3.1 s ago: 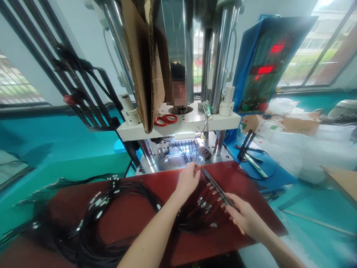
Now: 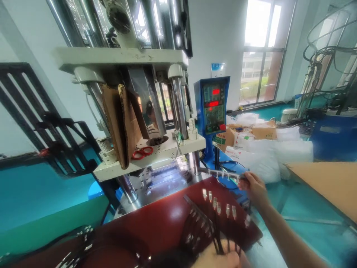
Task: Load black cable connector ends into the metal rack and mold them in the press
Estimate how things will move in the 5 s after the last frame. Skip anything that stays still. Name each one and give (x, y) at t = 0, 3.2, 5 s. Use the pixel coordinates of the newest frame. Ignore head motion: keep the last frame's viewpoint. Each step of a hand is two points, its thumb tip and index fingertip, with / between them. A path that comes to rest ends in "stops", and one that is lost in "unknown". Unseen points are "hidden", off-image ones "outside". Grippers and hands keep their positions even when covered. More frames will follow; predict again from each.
metal connector rack: (223, 174) hidden (195, 195)
black cable bundle with metal connectors: (190, 237) (186, 237) (167, 187)
left hand: (237, 251)/(243, 261) outside/(147, 253) (165, 177)/(165, 170)
right hand: (242, 173)/(242, 175) (220, 212)/(213, 214) unknown

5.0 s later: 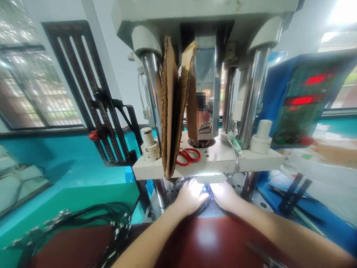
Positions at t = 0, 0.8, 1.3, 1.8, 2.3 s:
left hand: (207, 196)/(206, 184) (197, 194)/(199, 184) (185, 177)/(187, 181) (204, 190)/(205, 186) (211, 192)/(210, 183)

